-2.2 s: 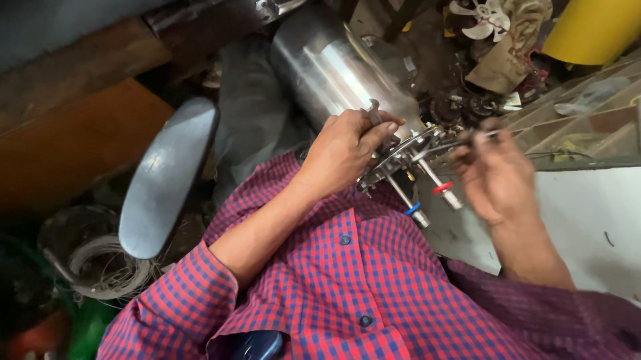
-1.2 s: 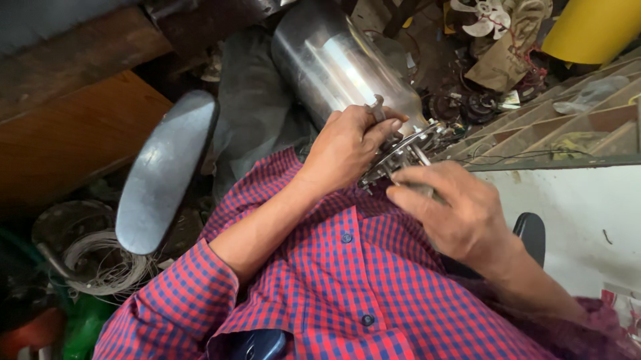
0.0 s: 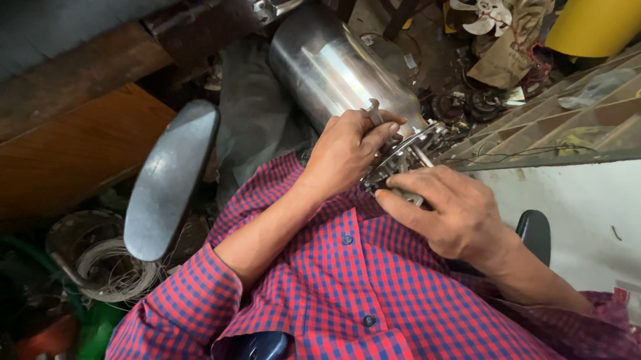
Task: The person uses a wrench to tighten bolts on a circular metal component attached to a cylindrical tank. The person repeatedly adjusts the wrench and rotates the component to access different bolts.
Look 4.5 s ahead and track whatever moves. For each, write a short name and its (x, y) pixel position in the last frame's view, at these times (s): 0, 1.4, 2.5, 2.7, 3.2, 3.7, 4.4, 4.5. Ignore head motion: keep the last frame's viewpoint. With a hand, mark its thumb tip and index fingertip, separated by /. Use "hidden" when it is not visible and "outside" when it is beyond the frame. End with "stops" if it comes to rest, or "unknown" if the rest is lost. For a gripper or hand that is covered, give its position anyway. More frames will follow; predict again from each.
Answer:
ring spanner: (409, 195) (444, 143) (447, 138) (466, 147) (450, 132) (445, 148) (459, 137) (470, 141)
right hand: (403, 203)/(384, 191) (441, 139)/(444, 130) (472, 122)/(476, 115) (485, 136)/(491, 135) (459, 124)/(464, 121) (455, 141)/(458, 135) (481, 124)/(483, 120) (492, 129)/(495, 129)

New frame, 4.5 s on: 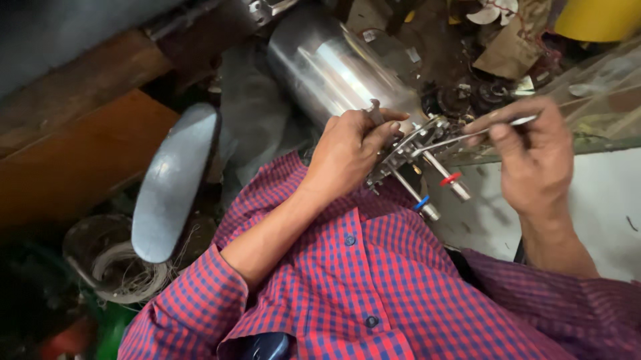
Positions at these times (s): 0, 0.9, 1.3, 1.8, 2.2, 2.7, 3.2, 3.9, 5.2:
ring spanner: (473, 134) (437, 150) (452, 119) (448, 150) (446, 152) (461, 122) (465, 121) (464, 142) (448, 135)
left hand: (389, 124)/(399, 117) (397, 121)/(407, 110) (397, 123)/(406, 113) (396, 122)/(406, 111) (403, 122)/(413, 111) (401, 131)/(414, 122) (407, 120)/(409, 110) (406, 126)/(415, 111) (396, 135)/(403, 125)
right hand: (494, 121)/(497, 120) (417, 151)/(416, 144) (468, 110)/(471, 109) (431, 148)/(438, 145) (418, 151)/(422, 142) (474, 108)/(474, 107) (447, 137)/(475, 115) (463, 152)/(464, 137) (437, 143)/(452, 135)

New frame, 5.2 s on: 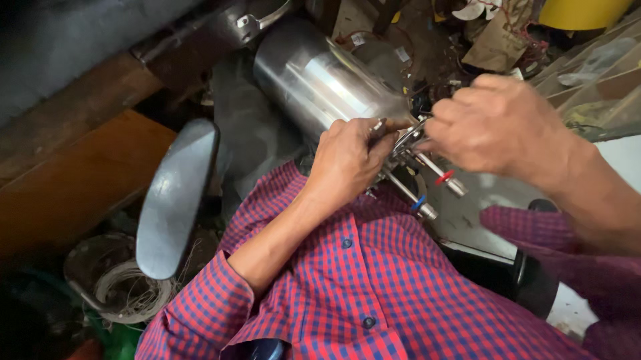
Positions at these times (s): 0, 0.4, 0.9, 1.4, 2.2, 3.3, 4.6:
open-end wrench: (375, 134) (378, 135) (377, 129) (379, 134) (376, 128) (383, 129) (392, 130)
ring spanner: (446, 134) (455, 145) (449, 134) (445, 137) (439, 149) (455, 146) (450, 129)
left hand: (394, 136)/(400, 126) (397, 136)/(409, 123) (396, 133)/(407, 122) (398, 137)/(409, 126) (395, 131)/(403, 124) (404, 132)/(411, 122) (408, 132)/(418, 122)
right hand: (435, 142)/(450, 133) (449, 153)/(463, 140) (446, 145)/(453, 133) (423, 147)/(443, 132) (435, 153)/(434, 147) (451, 154)/(477, 141) (435, 142)/(455, 127)

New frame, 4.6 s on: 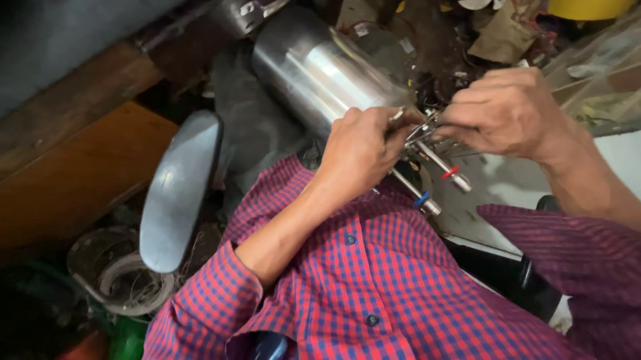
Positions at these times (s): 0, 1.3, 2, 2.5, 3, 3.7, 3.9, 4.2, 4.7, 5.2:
open-end wrench: (392, 125) (390, 127) (404, 86) (362, 107) (372, 110) (370, 71) (372, 66) (362, 90) (367, 98) (370, 99)
ring spanner: (451, 123) (459, 132) (470, 122) (462, 131) (461, 115) (462, 97) (463, 96) (462, 95) (476, 90) (448, 116)
left hand: (409, 126)/(419, 116) (410, 129)/(419, 120) (420, 101)/(419, 98) (379, 107)/(388, 101) (388, 114)/(396, 109) (389, 78)/(392, 78) (393, 74)/(399, 76) (382, 93)/(390, 91) (385, 100)/(396, 96) (387, 102)/(396, 99)
right hand: (436, 136)/(457, 121) (453, 145)/(465, 129) (459, 150)/(477, 120) (445, 144)/(455, 145) (446, 137)/(453, 137) (443, 124)/(447, 125) (443, 123)/(445, 123) (443, 124)/(446, 123) (472, 107)/(474, 110) (448, 125)/(459, 116)

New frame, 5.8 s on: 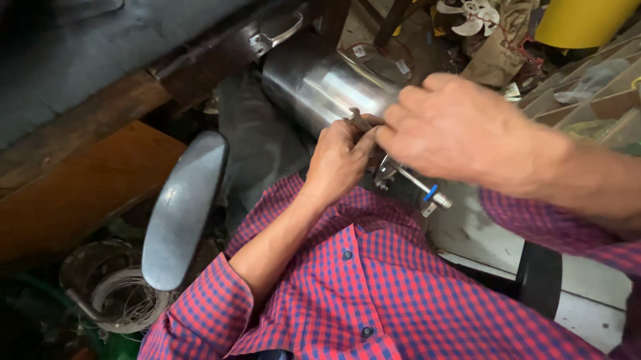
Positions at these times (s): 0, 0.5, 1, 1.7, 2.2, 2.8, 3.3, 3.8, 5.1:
steel cylindrical tank with flange and pipes: (346, 105) (345, 110) (340, 104) (341, 106) (349, 130) (345, 121) (340, 114) (340, 115) (344, 112)
open-end wrench: (363, 125) (369, 128) (379, 127) (379, 123) (370, 128) (376, 130) (400, 146) (403, 145) (406, 153)
ring spanner: (421, 138) (436, 121) (450, 127) (454, 141) (462, 167) (450, 175) (455, 178) (471, 119) (470, 114)
left hand: (377, 127)/(387, 127) (382, 131)/(391, 125) (393, 133)/(399, 123) (393, 127)/(398, 122) (388, 135)/(398, 135) (391, 139)/(389, 141) (408, 156)/(408, 147) (405, 156)/(408, 148) (412, 188)/(417, 116)
right hand: (400, 143)/(396, 133) (427, 133)/(438, 112) (444, 139)/(453, 120) (447, 158)/(447, 157) (447, 193)/(457, 196) (437, 195)/(450, 199) (443, 192)/(451, 198) (440, 154)/(453, 133) (449, 123)/(450, 103)

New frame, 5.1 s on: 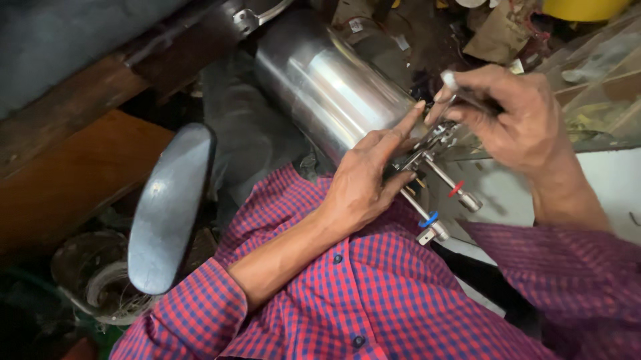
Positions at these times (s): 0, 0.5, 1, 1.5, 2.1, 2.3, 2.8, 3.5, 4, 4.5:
steel cylindrical tank with flange and pipes: (340, 100) (343, 101) (333, 115) (329, 113) (332, 116) (331, 115) (337, 107) stops
open-end wrench: (406, 143) (405, 146) (399, 127) (390, 123) (383, 127) (385, 128) (396, 129) (389, 120) stops
ring spanner: (475, 100) (481, 108) (441, 121) (461, 151) (443, 145) (441, 145) (439, 146) (448, 153) (441, 154) (451, 133)
left hand: (412, 179)/(417, 103) (412, 177)/(412, 100) (418, 134)/(415, 102) (403, 137)/(416, 103) (392, 136)/(406, 114) (393, 137)/(404, 123) (402, 138)/(417, 122) (396, 127)/(411, 114) (399, 126)/(414, 110) (400, 129)/(415, 121)
right hand: (451, 110)/(453, 88) (456, 110)/(457, 101) (419, 147)/(425, 97) (458, 163)/(454, 145) (421, 157)/(430, 142) (410, 156)/(427, 131) (412, 159)/(430, 137) (433, 157)/(447, 151) (421, 149)/(429, 149) (437, 146)/(439, 124)

